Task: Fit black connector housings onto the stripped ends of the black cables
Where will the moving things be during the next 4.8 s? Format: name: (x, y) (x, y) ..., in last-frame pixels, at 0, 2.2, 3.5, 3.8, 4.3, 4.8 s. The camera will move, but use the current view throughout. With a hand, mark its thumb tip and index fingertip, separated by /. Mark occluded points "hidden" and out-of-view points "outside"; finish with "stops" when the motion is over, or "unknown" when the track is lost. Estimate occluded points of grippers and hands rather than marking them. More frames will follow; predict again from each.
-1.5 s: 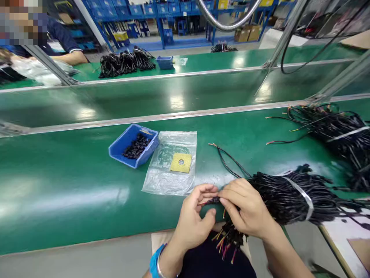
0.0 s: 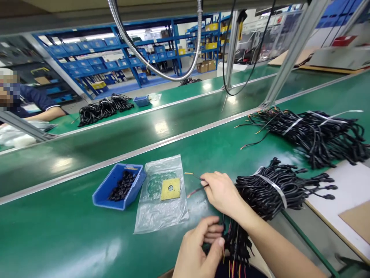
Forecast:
black cable with yellow tip: (199, 178) (200, 213) (201, 202) (205, 200) (202, 206) (202, 206)
black cable with red tip: (199, 188) (207, 211) (207, 207) (219, 206) (219, 214) (220, 215)
small black connector housing: hidden hidden hidden (175, 192) (186, 211) (185, 212)
left hand: (222, 240)/(219, 221) (135, 177)/(133, 174) (173, 189)/(179, 178) (175, 197)/(177, 188) (187, 214)/(185, 208) (185, 214)/(184, 208)
right hand: (206, 183)/(202, 184) (204, 212)/(208, 216) (209, 203)/(205, 205) (211, 202)/(207, 200) (209, 206)/(204, 207) (209, 208)/(204, 208)

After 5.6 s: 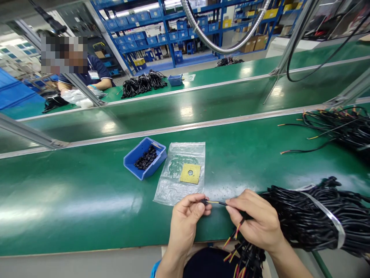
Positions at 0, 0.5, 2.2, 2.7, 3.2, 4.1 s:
black cable with yellow tip: (224, 203) (224, 203) hidden (222, 208) (223, 212) (226, 208)
black cable with red tip: (243, 221) (244, 220) hidden (231, 211) (235, 219) (234, 205)
small black connector housing: (205, 202) (204, 203) hidden (219, 208) (222, 212) (223, 208)

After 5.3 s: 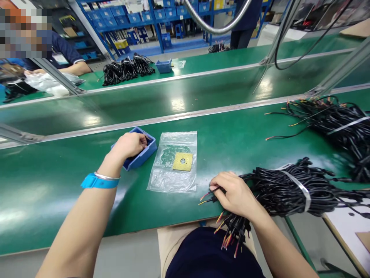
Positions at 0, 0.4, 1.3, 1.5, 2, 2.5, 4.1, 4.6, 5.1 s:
black cable with red tip: (216, 188) (215, 190) (218, 184) (222, 182) (218, 184) (215, 184) (214, 192) stops
small black connector housing: hidden hidden (187, 161) (187, 161) (199, 186) (199, 183) (212, 193) stops
left hand: (143, 147)/(146, 145) (144, 143)/(143, 143) (183, 162)/(192, 152) (185, 166)/(193, 157) (203, 187)/(198, 182) (201, 185)/(197, 180) (218, 194)/(217, 194) (214, 196)/(210, 195) (217, 196)/(216, 197)
right hand: (217, 186)/(214, 191) (218, 186)/(214, 190) (223, 186)/(216, 183) (226, 184)/(220, 182) (223, 186)/(219, 184) (220, 186)/(217, 187) (219, 192)/(216, 197) unknown

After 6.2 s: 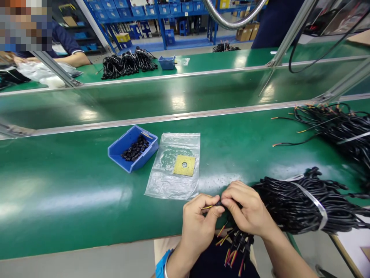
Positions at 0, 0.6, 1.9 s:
left hand: (221, 206)/(222, 206) (222, 202)/(222, 201) (203, 200)/(208, 193)
right hand: (225, 198)/(225, 206) (226, 196)/(224, 203) (222, 199)/(218, 199)

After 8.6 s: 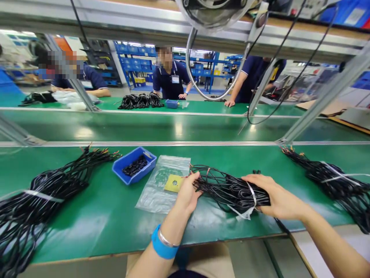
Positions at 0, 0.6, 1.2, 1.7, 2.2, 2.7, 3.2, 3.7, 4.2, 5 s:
black cable with red tip: hidden (202, 207) (192, 214) (194, 215) (194, 214) (194, 212) (195, 212) (195, 213) (201, 206) (199, 209)
small black connector housing: hidden hidden hidden hidden hidden (143, 164) (159, 179) (172, 184) (176, 192) (185, 208)
left hand: (200, 174)/(200, 176) (189, 202)/(189, 190) (185, 216)/(189, 216) (128, 164)/(134, 161) (130, 167)/(135, 164) (140, 166)/(138, 164) (161, 183)/(159, 180) (169, 185)/(175, 182) (178, 185)/(185, 182) (187, 210)/(184, 204)
right hand: (260, 205)/(243, 181) (209, 210)/(203, 199) (195, 217)/(192, 218) (193, 215)/(192, 218) unknown

